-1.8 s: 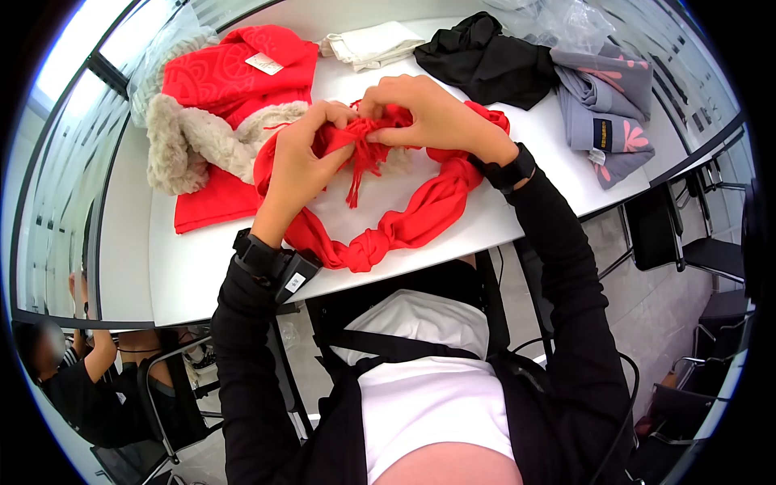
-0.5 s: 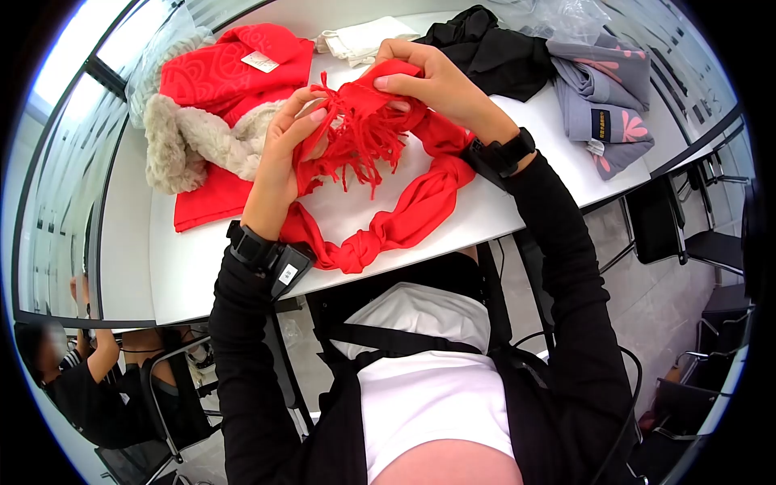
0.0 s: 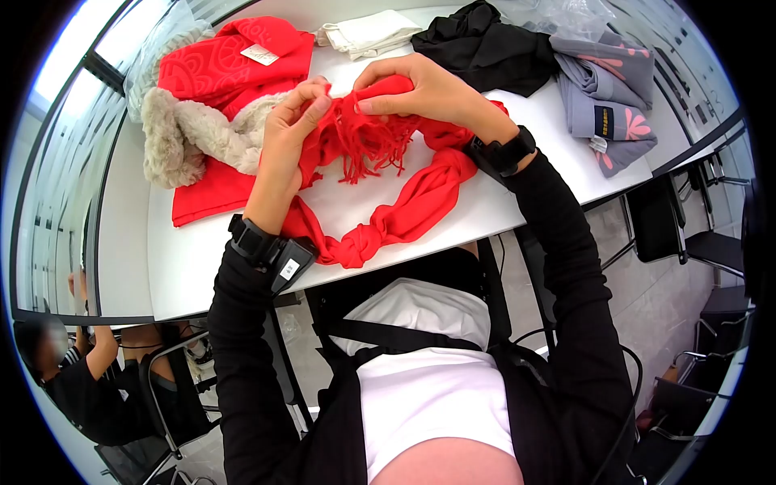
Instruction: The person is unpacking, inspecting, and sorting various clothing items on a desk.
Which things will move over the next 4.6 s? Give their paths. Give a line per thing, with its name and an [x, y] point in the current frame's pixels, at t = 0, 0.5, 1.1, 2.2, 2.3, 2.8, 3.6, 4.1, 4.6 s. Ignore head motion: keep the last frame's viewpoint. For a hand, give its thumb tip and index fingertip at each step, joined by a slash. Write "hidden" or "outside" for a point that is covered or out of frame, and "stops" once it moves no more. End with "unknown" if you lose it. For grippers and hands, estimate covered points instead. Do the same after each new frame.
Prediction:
red fringed scarf: [403, 221] [403, 220] [402, 221] [400, 226] [399, 231] [398, 233] stops
left hand: [323, 97]/[328, 94] [255, 85]/[273, 85] [317, 101]/[319, 104] [289, 103]/[294, 95] [264, 100]/[269, 87] [209, 101]/[219, 88] [340, 99]/[333, 90] [334, 78]/[341, 72] [314, 71]/[322, 70]
right hand: [367, 107]/[368, 104] [375, 109]/[370, 112] [371, 117]/[363, 115] [407, 61]/[405, 63] [421, 42]/[413, 46] [466, 13]/[456, 3] [372, 95]/[374, 81] [385, 71]/[398, 75] [374, 94]/[388, 92]

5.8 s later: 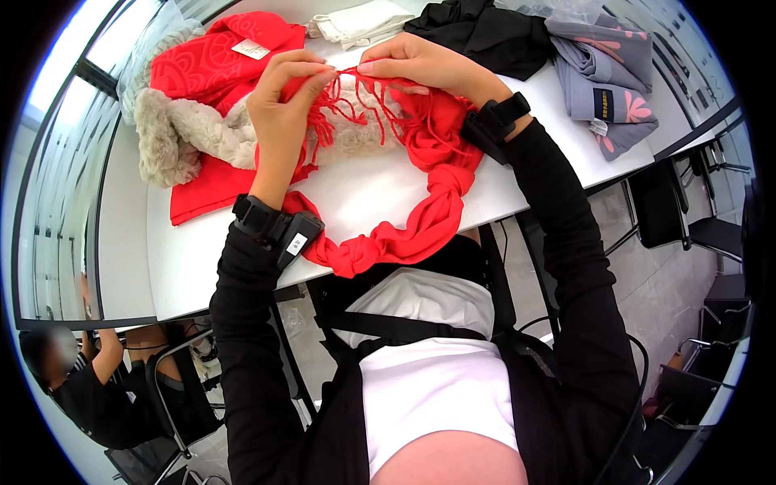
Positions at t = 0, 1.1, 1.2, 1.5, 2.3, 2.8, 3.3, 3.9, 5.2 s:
red fringed scarf: [406, 242] [352, 170] [354, 170] [357, 172] [339, 153] [356, 165] [353, 172] [363, 164] [358, 172]
left hand: [325, 75]/[320, 68] [79, 100]/[76, 102] [86, 95]/[83, 89] [132, 127]/[119, 131] [311, 47]/[312, 47] [343, 100]/[339, 69] [324, 90]/[311, 81] [332, 90]/[321, 67] [332, 95]/[334, 97]
right hand: [362, 71]/[366, 89] outside outside outside [345, 96]/[333, 77] [353, 86]/[355, 78] [351, 109]/[341, 77] [363, 91]/[342, 61] [363, 119]/[364, 92]

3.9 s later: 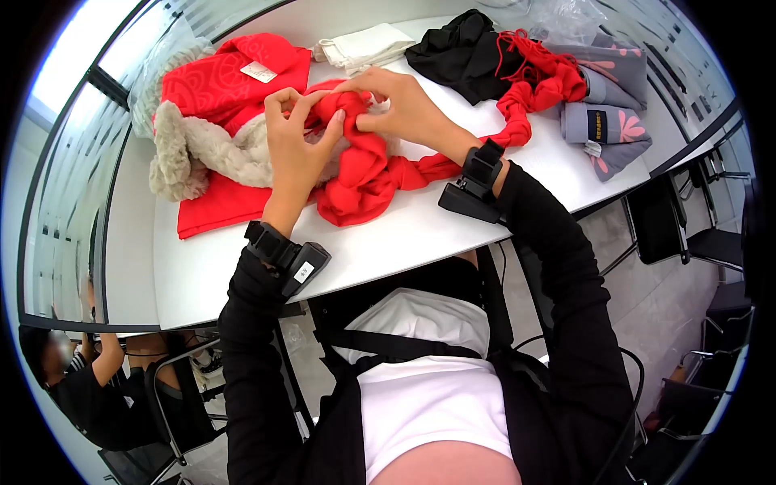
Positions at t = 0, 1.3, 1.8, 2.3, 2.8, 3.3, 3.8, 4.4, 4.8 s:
left hand: [335, 118]/[325, 95] [335, 122]/[337, 124] [329, 123]/[324, 122] [285, 102]/[300, 100] [274, 103]/[293, 105] [283, 99]/[291, 98] [310, 192]/[311, 164] [327, 154]/[328, 128] [302, 136]/[309, 121]
right hand: [364, 119]/[345, 90] [363, 147]/[365, 120] [375, 137]/[356, 116] [380, 152]/[365, 145] [412, 179]/[403, 182] [413, 61]/[426, 43] [364, 134]/[364, 127] [355, 145]/[338, 129] [351, 147]/[354, 135]

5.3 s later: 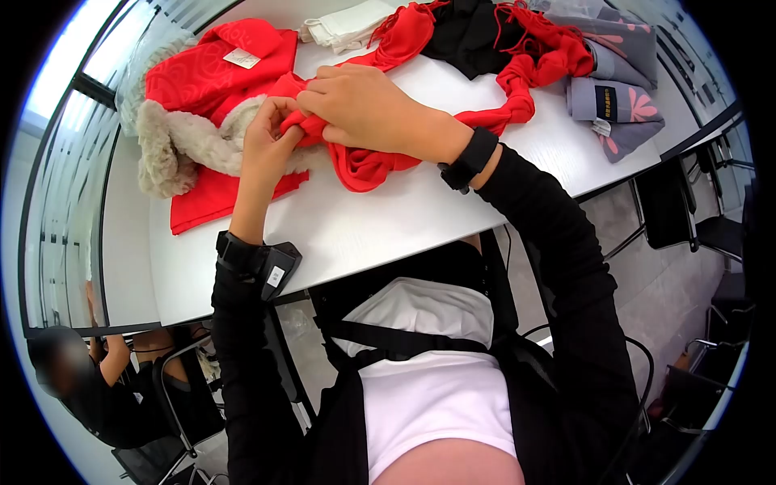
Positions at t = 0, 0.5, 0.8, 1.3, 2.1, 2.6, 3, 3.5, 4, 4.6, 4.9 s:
red fringed scarf: [364, 166] [339, 132] [337, 113] [326, 139] [321, 86] [338, 58] [323, 64] [357, 94] [367, 127] [369, 137] [370, 141]
left hand: [298, 127]/[300, 106] [242, 109]/[245, 99] [229, 110]/[229, 99] [225, 119]/[220, 97] [235, 115]/[233, 101] [223, 115]/[220, 98] [201, 114]/[208, 123] [238, 117]/[235, 99] [295, 112]/[304, 103] [262, 107]/[253, 83] [323, 118]/[318, 107]
right hand: [326, 121]/[316, 108] [364, 136]/[338, 126] [369, 128]/[353, 118] [353, 165]/[377, 169] outside [407, 1]/outside outside [414, 26]/[442, 56] [353, 108]/[303, 98] [352, 109]/[348, 93] [345, 108]/[340, 91]

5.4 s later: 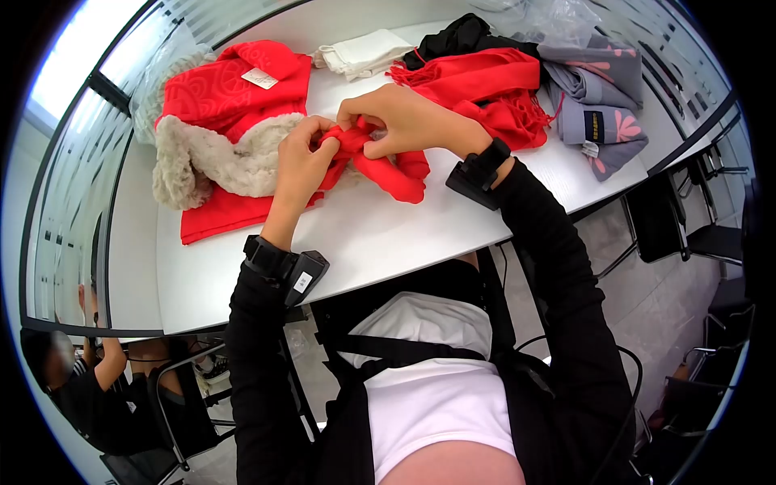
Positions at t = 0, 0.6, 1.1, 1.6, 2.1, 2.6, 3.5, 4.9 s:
red fringed scarf: [388, 170] [399, 167] [395, 167] [364, 153] [370, 153] [392, 130] [410, 126] [420, 156]
left hand: [331, 139]/[334, 133] [337, 133]/[346, 128] [338, 138]/[340, 137] [306, 116]/[302, 121] [268, 116]/[273, 112] [331, 163]/[334, 121] [196, 135]/[202, 130] [292, 184]/[285, 158]
right hand: [370, 148]/[356, 131] [396, 149]/[379, 142] [372, 141]/[361, 120] [370, 159]/[376, 139] [399, 173]/[384, 167] [403, 124]/[387, 105] [547, 114]/[500, 89] [426, 89]/[406, 80]

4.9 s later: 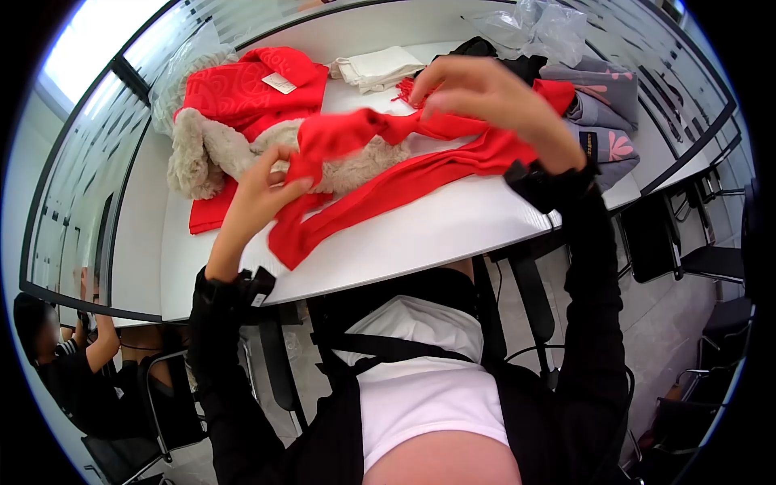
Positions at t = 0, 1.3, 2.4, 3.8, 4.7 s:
red fringed scarf: [424, 164] [407, 182] [396, 191] [386, 168] [378, 135]
left hand: [306, 182]/[301, 158] [343, 144]/[341, 130] [333, 145]/[330, 134] [306, 152]/[328, 124] [232, 127]/[236, 126]
right hand: [434, 104]/[417, 95] [361, 152]/[354, 130] [365, 146]/[363, 136] [399, 170]/[383, 160] [432, 82]/[411, 94]

